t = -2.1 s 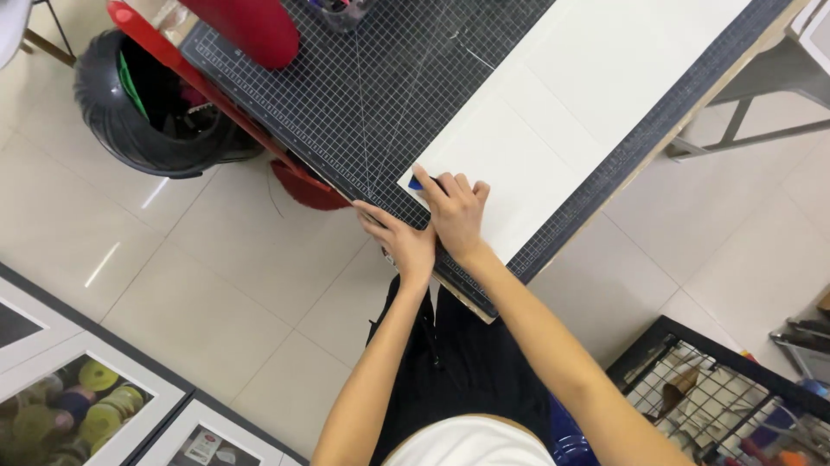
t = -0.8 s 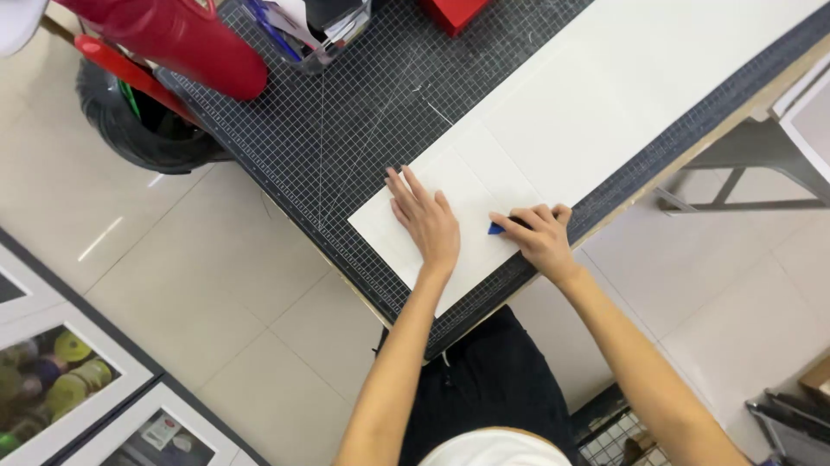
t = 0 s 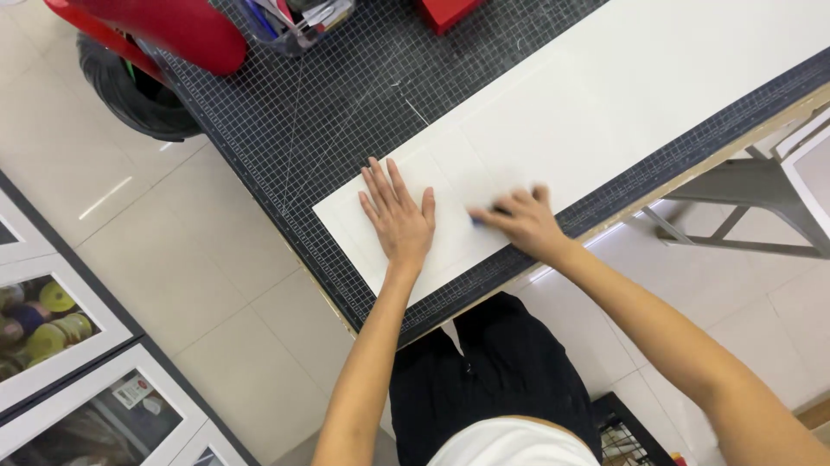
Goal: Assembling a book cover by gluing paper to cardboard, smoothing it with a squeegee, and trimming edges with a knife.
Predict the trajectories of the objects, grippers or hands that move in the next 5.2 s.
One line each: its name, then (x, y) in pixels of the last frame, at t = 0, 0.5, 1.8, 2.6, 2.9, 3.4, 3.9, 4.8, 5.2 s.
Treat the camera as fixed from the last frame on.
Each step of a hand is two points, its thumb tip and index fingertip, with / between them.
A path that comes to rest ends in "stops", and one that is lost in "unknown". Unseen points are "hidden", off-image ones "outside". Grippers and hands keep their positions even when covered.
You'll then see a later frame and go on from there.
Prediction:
blue squeegee: (482, 217) (515, 207) (492, 181) (666, 158) (617, 247) (659, 302) (537, 108) (726, 38) (726, 38)
white paper with glued cardboard panels: (519, 162) (519, 162) (519, 162) (519, 162) (547, 196) (544, 253) (491, 188) (472, 179) (446, 212)
left hand: (430, 189)/(390, 160) (430, 192)/(394, 160) (432, 197)/(396, 169) (435, 216)/(407, 185) (458, 325)/(431, 282) (417, 415)/(432, 397) (338, 277)/(334, 244) (524, 164)/(492, 135) (541, 174)/(490, 131)
right hand: (490, 221)/(471, 213) (521, 208)/(504, 199) (505, 198)/(503, 176) (697, 156)/(701, 147) (626, 212)/(613, 240) (666, 282)/(670, 310) (561, 69)/(574, 71) outside outside

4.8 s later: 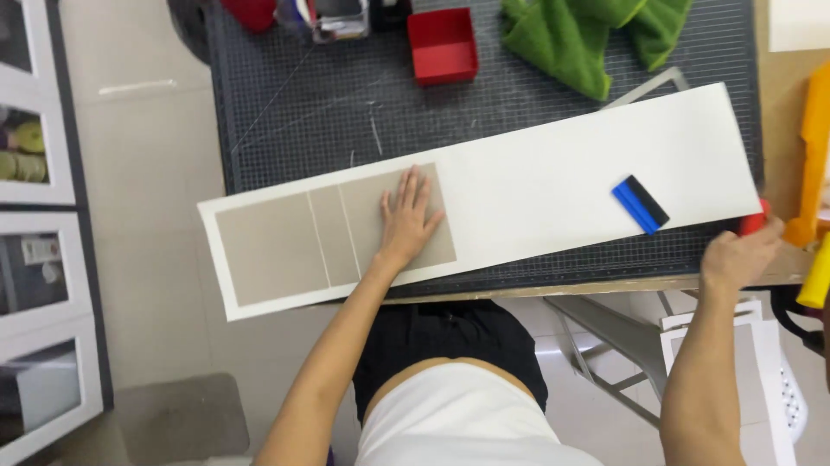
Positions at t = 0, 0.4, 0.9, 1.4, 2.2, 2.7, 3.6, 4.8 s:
white paper with glued cardboard panels: (415, 214) (381, 229) stops
red utility knife: (753, 220) (720, 198) (745, 192) (779, 195) (512, 288) (489, 285) (434, 181) (466, 263)
L-shaped metal ruler: (668, 78) (669, 78) (676, 76) (693, 67) (483, 185) (454, 203) (452, 200) (446, 200)
left hand: (442, 213)/(428, 178) (450, 228)/(426, 173) (457, 225)/(427, 171) (458, 223)/(428, 171) (448, 212)/(426, 179) (457, 221)/(449, 181) (447, 239)/(436, 171) (389, 227)/(371, 185)
right hand: (737, 240)/(773, 215) (699, 199)/(711, 210) (735, 211)/(755, 206) (742, 204)/(780, 205) (490, 286)/(498, 273) (466, 288)/(487, 268) (436, 196)/(442, 165) (450, 297)/(473, 277)

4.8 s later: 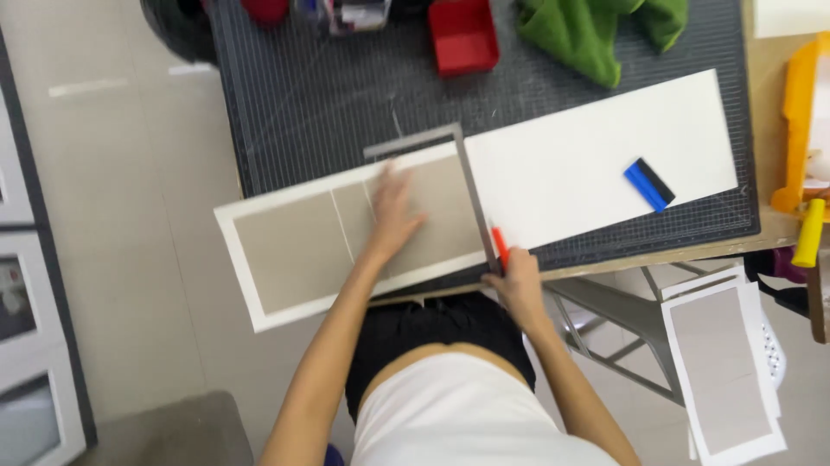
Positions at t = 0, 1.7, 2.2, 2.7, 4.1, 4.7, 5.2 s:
white paper with glued cardboard panels: (357, 230) hidden (781, 349) outside hidden hidden hidden
white paper offcut sheet: (600, 164) (600, 164) (600, 164) (600, 164) (483, 194) (497, 169) (497, 169)
red utility knife: (501, 247) (764, 181) stops
L-shaped metal ruler: (472, 188) (726, 48) stops
right hand: (485, 282)/(508, 261) outside outside (816, 450)/outside (719, 122)/(730, 99) outside outside

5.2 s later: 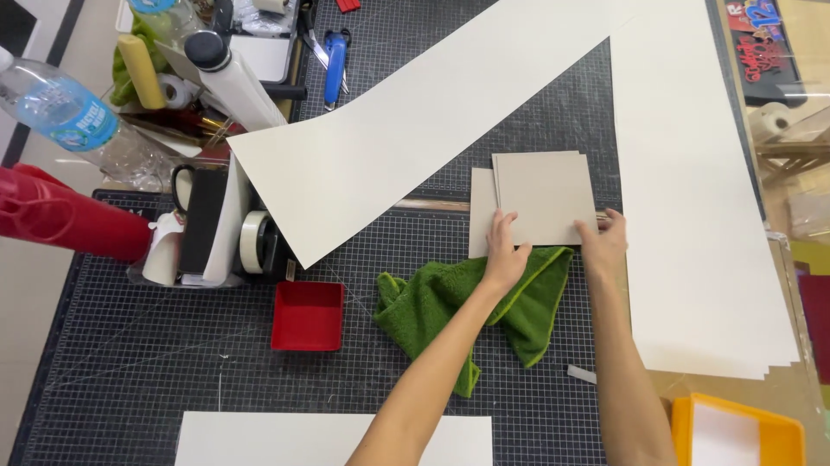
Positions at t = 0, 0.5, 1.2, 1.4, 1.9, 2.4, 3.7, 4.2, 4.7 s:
grey cardboard square: (545, 198) (564, 207) (724, 383) (627, 436) outside stops
grey cardboard square: hidden (556, 197) (680, 369) (567, 450) outside (386, 453) outside outside (401, 461)
grey cardboard square: hidden (551, 202) (551, 202) (551, 202) (551, 202) (565, 186) (511, 305) stops
narrow cardboard spine strip: (481, 211) (481, 211) (468, 190) (407, 302) (306, 457) stops
left hand: (529, 245)/(516, 214) (516, 237)/(517, 214) (468, 227)/(462, 219) (402, 334)/(402, 326) outside/(354, 453) outside/(410, 459) outside/(416, 454) outside/(420, 445) outside
right hand: (572, 223)/(606, 209) (602, 233)/(622, 227) (703, 445)/(706, 431) outside (546, 336)/(569, 321) (593, 213)/(606, 208) unknown

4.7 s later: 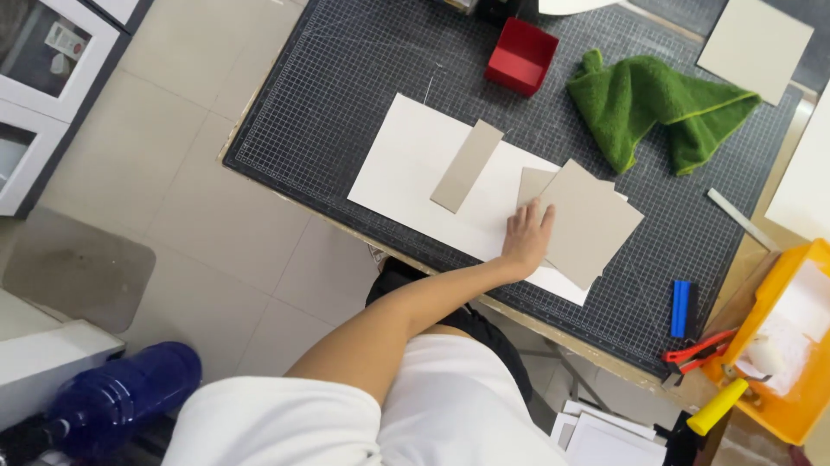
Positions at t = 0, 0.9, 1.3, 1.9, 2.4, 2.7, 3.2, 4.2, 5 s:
grey cardboard square: (584, 223) (558, 233) (558, 233) (558, 233) (558, 233) (558, 233) (545, 226) (532, 227) (527, 228)
grey cardboard square: (536, 201) (381, 180) (419, 169) stops
narrow cardboard spine strip: (467, 166) (466, 172) (481, 180) (476, 189) stops
left hand: (543, 252)/(550, 207) (336, 180)/(332, 156) (387, 183)/(382, 138) (439, 236)/(457, 198) (446, 235)/(460, 200) (445, 236)/(459, 201) stops
right hand: (800, 272)/outside (440, 201)/(488, 175) (467, 200)/(504, 193) (473, 225)/(491, 209) (472, 228)/(490, 206) (472, 229)/(489, 207) (518, 223)/(577, 236) (537, 234)/(579, 237) (538, 235)/(578, 237)

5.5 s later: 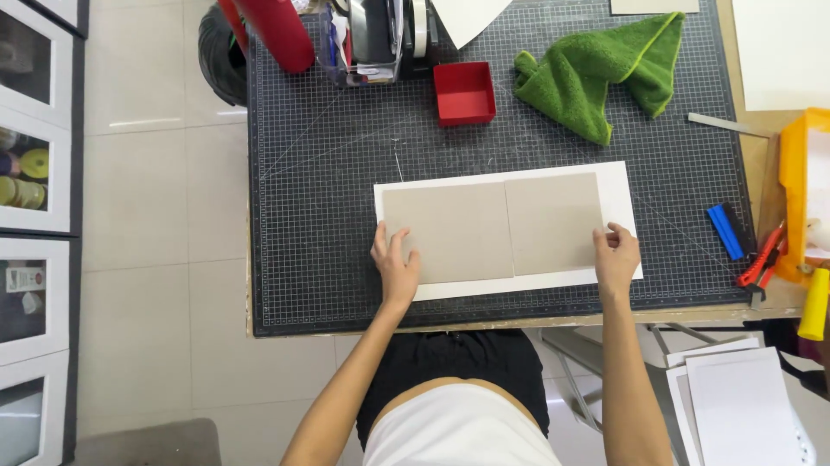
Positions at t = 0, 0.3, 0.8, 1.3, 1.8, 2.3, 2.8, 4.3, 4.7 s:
yellow-handled glue roller: (816, 291) (816, 291) (816, 291) (816, 291) (816, 291) (816, 291) (816, 291) outside outside
left hand: (416, 254)/(409, 232) (423, 257)/(415, 235) (481, 267)/(488, 240) (492, 272)/(499, 247) (502, 278)/(505, 253) (505, 279)/(505, 254) (500, 280)/(503, 256) (657, 278)/(657, 293) (673, 274)/(668, 278)
right hand: (595, 228)/(611, 224) (579, 230)/(611, 224) (610, 238)/(621, 238) (615, 247)/(616, 240) (589, 243)/(618, 221) (588, 244)/(617, 222) (590, 243)/(616, 229) outside outside

